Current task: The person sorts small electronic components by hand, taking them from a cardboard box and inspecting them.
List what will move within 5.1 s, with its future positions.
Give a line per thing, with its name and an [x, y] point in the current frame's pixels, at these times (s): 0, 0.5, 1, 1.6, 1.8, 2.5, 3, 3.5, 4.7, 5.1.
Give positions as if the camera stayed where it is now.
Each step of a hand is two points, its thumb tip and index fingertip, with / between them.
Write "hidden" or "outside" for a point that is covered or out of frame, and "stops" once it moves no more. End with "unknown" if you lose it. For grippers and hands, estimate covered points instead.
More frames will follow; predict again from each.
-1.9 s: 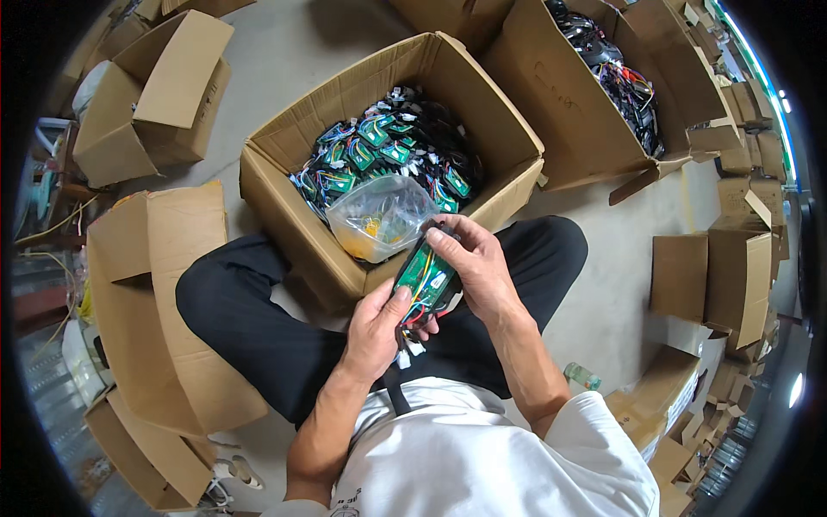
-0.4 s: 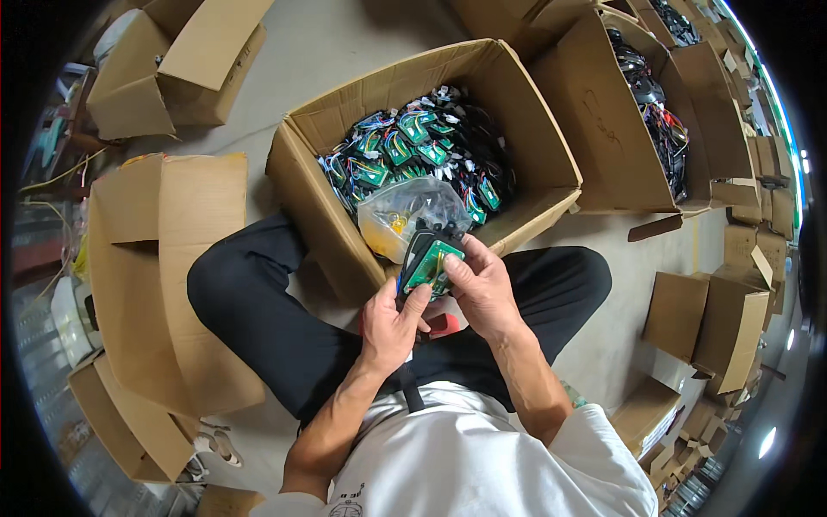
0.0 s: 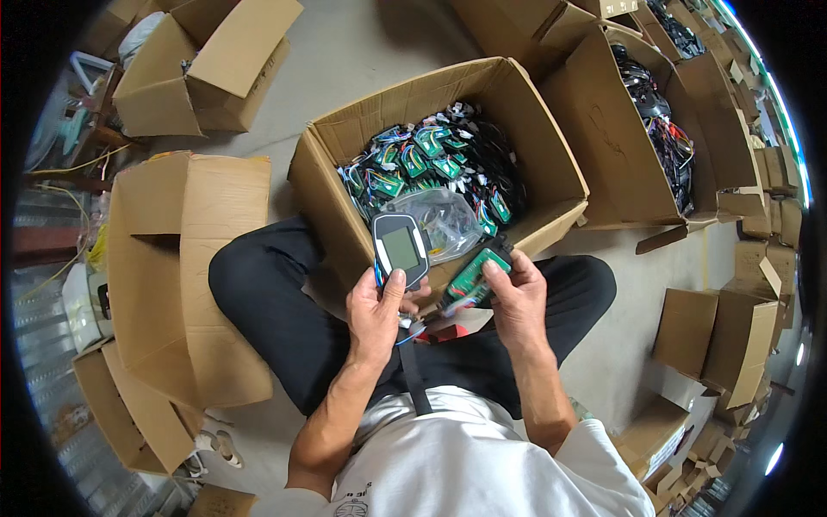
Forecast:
green circuit board with wires: [476, 275] [475, 336] [438, 321] [457, 309] [454, 301] [440, 308] [368, 289] [336, 286] [422, 299] [452, 320]
black LCD display unit: [399, 248] [453, 317] [441, 278] [446, 288] [441, 295] [450, 294] [371, 275] [336, 270] [433, 285] [466, 307]
yellow rubber band: hidden hidden hidden hidden hidden hidden hidden hidden [454, 305] [502, 332]
left hand: [402, 269]/[415, 271] [414, 320]/[409, 353] [414, 298]/[404, 285] [376, 267]/[402, 257] [409, 292]/[446, 259] [434, 320]/[433, 304] [360, 297]/[368, 288] [326, 303]/[348, 291] [397, 312]/[436, 296] [429, 347]/[435, 322]
right hand: [488, 267]/[486, 251] [489, 331]/[479, 316] [467, 293]/[447, 282] [474, 278]/[464, 259] [473, 267]/[477, 228] [469, 274]/[469, 245] [425, 235]/[427, 235] [426, 228]/[430, 229] [455, 303]/[453, 311] [567, 285]/[543, 309]

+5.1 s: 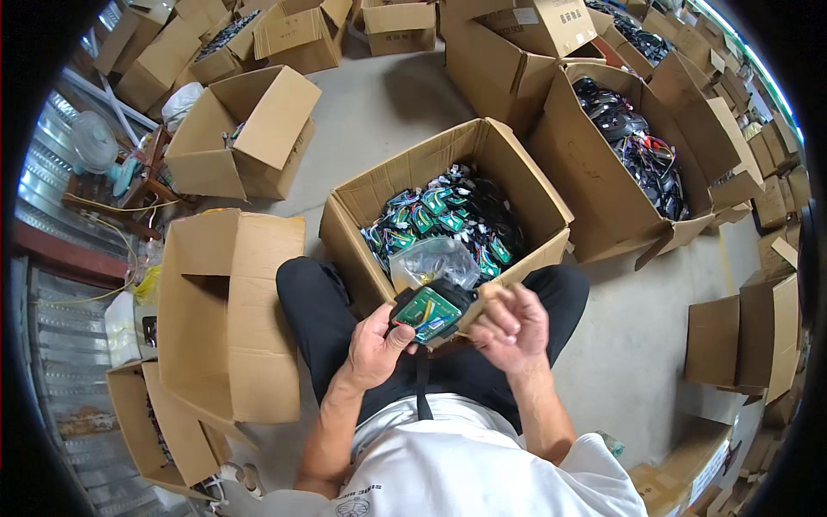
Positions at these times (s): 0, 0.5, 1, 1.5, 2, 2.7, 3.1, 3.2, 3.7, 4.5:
green circuit board with wires: [426, 314] [415, 288] [401, 275] [388, 273] [217, 347] hidden hidden hidden hidden hidden
black LCD display unit: [437, 304] [421, 276] [412, 264] [378, 262] hidden hidden hidden hidden hidden hidden
yellow rubber band: [468, 323] [427, 342] [448, 305] [367, 284] hidden hidden hidden hidden hidden hidden
green circuit board with wires: hidden hidden hidden hidden hidden hidden hidden hidden [462, 215] [468, 257]
black LCD display unit: hidden hidden hidden hidden hidden hidden hidden hidden [464, 246] [423, 247]
left hand: [405, 328]/[419, 321] [403, 297]/[412, 308] [382, 288]/[410, 296] [366, 291]/[361, 293] [226, 343]/[230, 344] [315, 247]/[312, 233] [328, 229]/[328, 219] [332, 227]/[332, 217] [445, 226]/[457, 223] [407, 263]/[421, 271]
right hand: [521, 283]/[496, 299] [447, 393]/[439, 367] [547, 264]/[494, 249] [416, 340]/[404, 285] [458, 246]/[463, 248] [470, 188]/[475, 177] [487, 193]/[493, 189] [499, 172]/[503, 172] [453, 306]/[435, 283] [493, 266]/[482, 274]

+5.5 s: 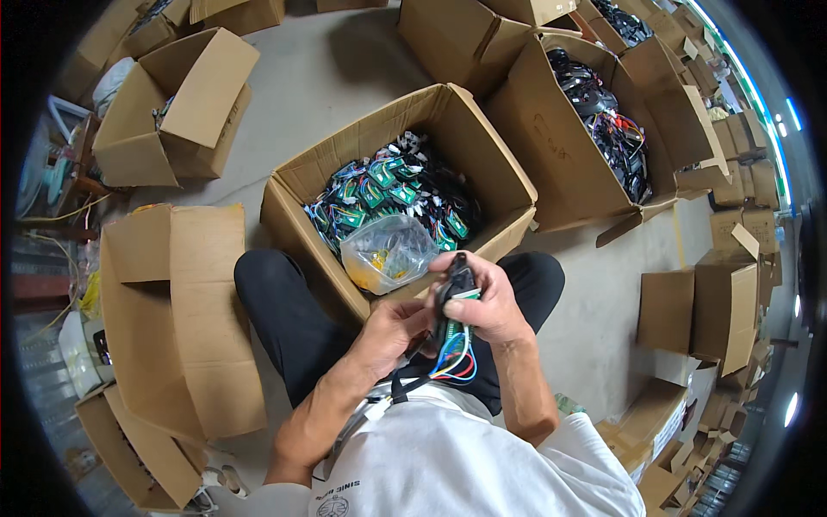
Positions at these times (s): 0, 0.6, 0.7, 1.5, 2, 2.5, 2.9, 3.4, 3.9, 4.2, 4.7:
green circuit board with wires: [459, 317] [433, 294] [431, 302] [330, 311] [321, 305] [330, 283] [391, 303] [377, 305] [375, 301] [373, 305] [377, 317]
black LCD display unit: [451, 292] [446, 270] [446, 281] [331, 298] [315, 289] [328, 267] [396, 286] [382, 288] [380, 286] [378, 291] [381, 302]
yellow rubber band: hidden hidden hidden hidden hidden [389, 246] [395, 263] [406, 297] [408, 311] [419, 323] [421, 315]
left hand: [425, 300]/[437, 308] [429, 317]/[413, 289] [419, 315]/[419, 303] [318, 319]/[327, 313] [307, 321]/[320, 302] [319, 296]/[334, 280] [368, 312]/[387, 288] [357, 314]/[387, 300] [355, 314]/[387, 303] [357, 313]/[387, 298] [357, 324]/[390, 303]
right hand: [447, 298]/[437, 257] [427, 267]/[441, 241] [425, 281]/[442, 253] [389, 263]/[393, 262] [388, 261]/[391, 259] [388, 250]/[395, 248] [406, 284]/[422, 289] [402, 299]/[421, 312] [405, 305]/[423, 317] [408, 316]/[415, 319] [405, 321]/[414, 329]

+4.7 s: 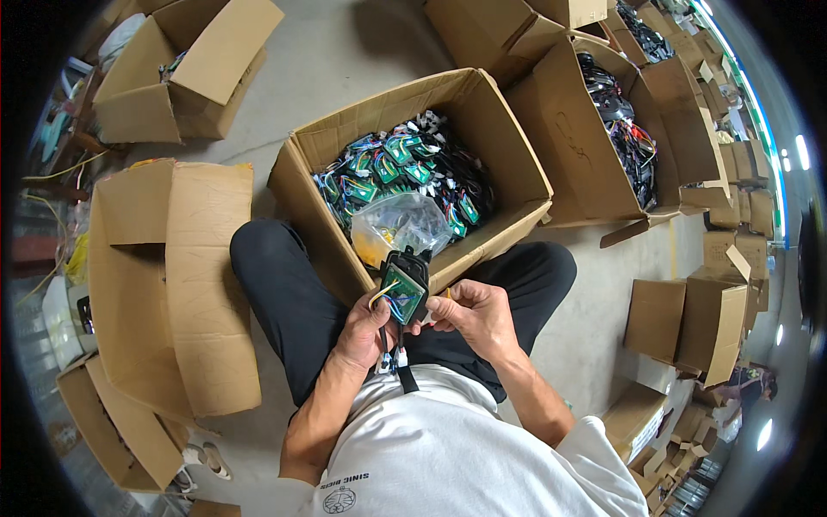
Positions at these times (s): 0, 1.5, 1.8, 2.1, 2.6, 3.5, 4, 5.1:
green circuit board with wires: [402, 295] [399, 309] [407, 289] [390, 264] [361, 247] [376, 273] [151, 320] hidden
black LCD display unit: [407, 279] [412, 298] [420, 277] [397, 252] [354, 240] [368, 257] hidden hidden
yellow rubber band: [448, 296] hidden [454, 267] [408, 305] [393, 327] [367, 285] hidden hidden
left hand: [383, 301]/[413, 281] [376, 314]/[409, 308] [398, 298]/[390, 281] [386, 279]/[383, 271] [351, 262]/[355, 268] [351, 285]/[344, 270] [166, 311]/[171, 308] [383, 181]/[380, 139]
right hand: [433, 301]/[439, 310] [444, 284]/[439, 299] [508, 247]/[457, 240] [427, 352]/[409, 310] [422, 358]/[417, 353] [443, 372]/[405, 286] [418, 202]/[421, 202] [387, 159]/[385, 170]

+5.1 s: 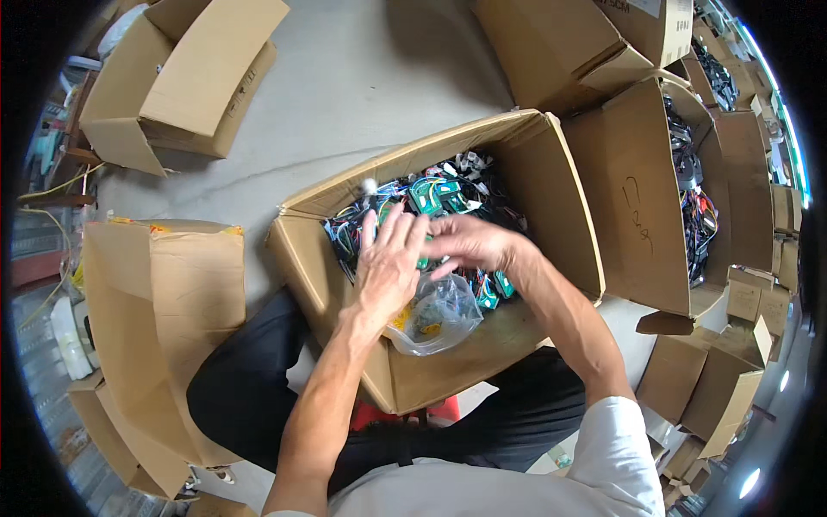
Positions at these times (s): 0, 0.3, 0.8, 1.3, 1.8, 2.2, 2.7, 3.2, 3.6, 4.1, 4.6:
black LCD display unit: [385, 213] [357, 242] [403, 374] [465, 424] [504, 467] [479, 465] [483, 425] [395, 396] [338, 383] [389, 398] [431, 458]
green circuit board with wires: hidden [440, 192] [413, 359] [451, 439] [504, 481] [470, 496] [463, 457] [389, 415] [337, 401] [381, 415] [415, 470]
left hand: [415, 267]/[415, 215] [321, 215]/[370, 221] [376, 342]/[440, 319] [460, 465]/[476, 427] [464, 470]/[485, 458] outside/[484, 465] [450, 452]/[456, 434] [392, 431]/[406, 416] [335, 418]/[356, 401] [373, 432]/[401, 406] [409, 482]/[437, 459]
right hand: [423, 233]/[420, 241] [424, 218]/[435, 195] [466, 374]/[434, 359] [487, 436]/[490, 379] [523, 503]/[554, 386] [448, 489]/[483, 400] [468, 439]/[552, 362] [451, 348]/[460, 310] [426, 296]/[429, 292] [426, 405]/[430, 407] [454, 436]/[449, 440]

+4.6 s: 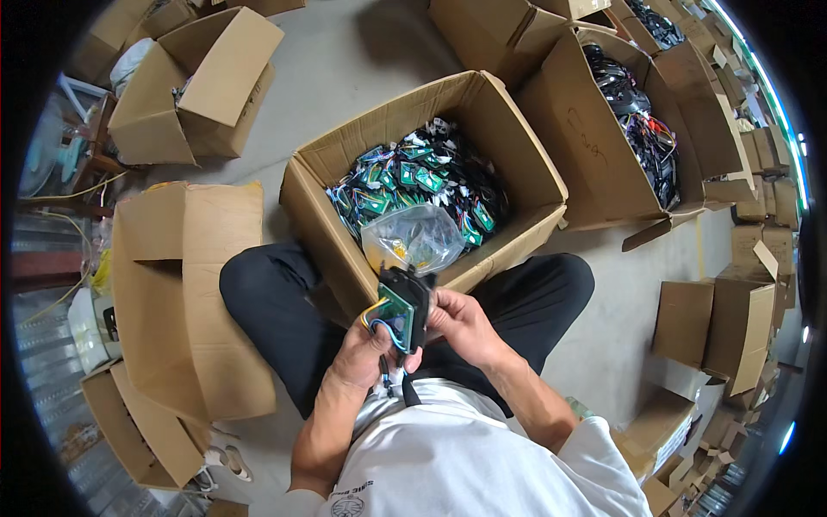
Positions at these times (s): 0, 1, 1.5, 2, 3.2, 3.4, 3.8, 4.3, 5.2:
black LCD display unit: [406, 300] [391, 277] [383, 279] hidden hidden hidden hidden hidden hidden
green circuit board with wires: [393, 317] [380, 292] [368, 290] hidden hidden hidden hidden hidden hidden
yellow rubber band: hidden [374, 322] [425, 308] hidden hidden hidden hidden hidden hidden
black LCD display unit: hidden hidden hidden hidden hidden [445, 173] [390, 187] [364, 189] [378, 270]
green circuit board with wires: hidden hidden hidden hidden hidden hidden hidden [494, 170] [403, 264]
left hand: [386, 321]/[415, 313] [379, 306]/[371, 312] [354, 305]/[383, 312] [358, 328]/[346, 316] [251, 242]/[241, 222] [382, 205]/[373, 188] [394, 172]/[385, 170] [343, 191]/[347, 179] [375, 276]/[380, 250]
right hand: [431, 299]/[430, 309] [416, 409]/[399, 344] [535, 261]/[468, 246] [454, 383]/[396, 238] [434, 192]/[435, 183] [448, 178]/[447, 174] [427, 169]/[423, 173] [499, 147]/[507, 155] [429, 262]/[441, 232]

